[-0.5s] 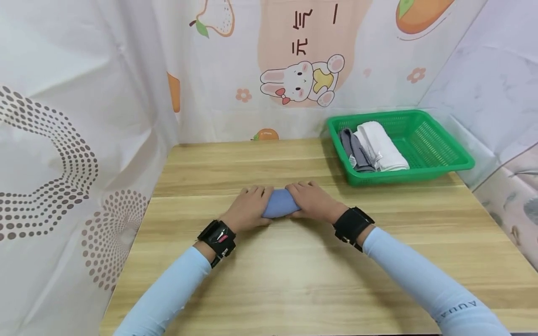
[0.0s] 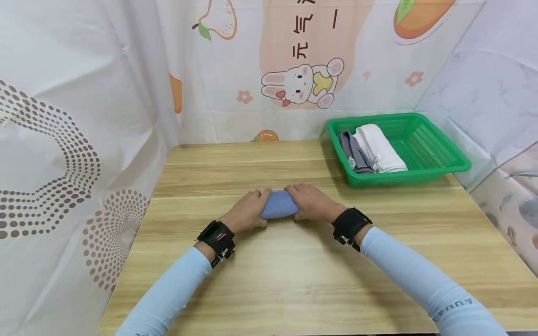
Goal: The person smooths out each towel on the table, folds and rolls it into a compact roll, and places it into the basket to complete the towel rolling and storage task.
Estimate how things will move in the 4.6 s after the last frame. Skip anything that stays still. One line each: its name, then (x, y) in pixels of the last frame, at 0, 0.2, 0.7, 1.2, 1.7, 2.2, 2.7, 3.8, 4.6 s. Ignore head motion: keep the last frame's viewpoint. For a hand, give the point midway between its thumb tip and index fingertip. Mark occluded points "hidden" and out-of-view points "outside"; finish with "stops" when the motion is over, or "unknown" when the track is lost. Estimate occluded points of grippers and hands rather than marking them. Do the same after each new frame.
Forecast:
rolled blue towel: (279, 204) (282, 206) (335, 155) (361, 150) (357, 146) (363, 142) (371, 137) (386, 133) (402, 131)
left hand: (274, 208) (273, 207) (313, 190) (363, 182) stops
right hand: (295, 205) (301, 205) (357, 166) (387, 162) (379, 157) (389, 153) (395, 148) (408, 146) (425, 145)

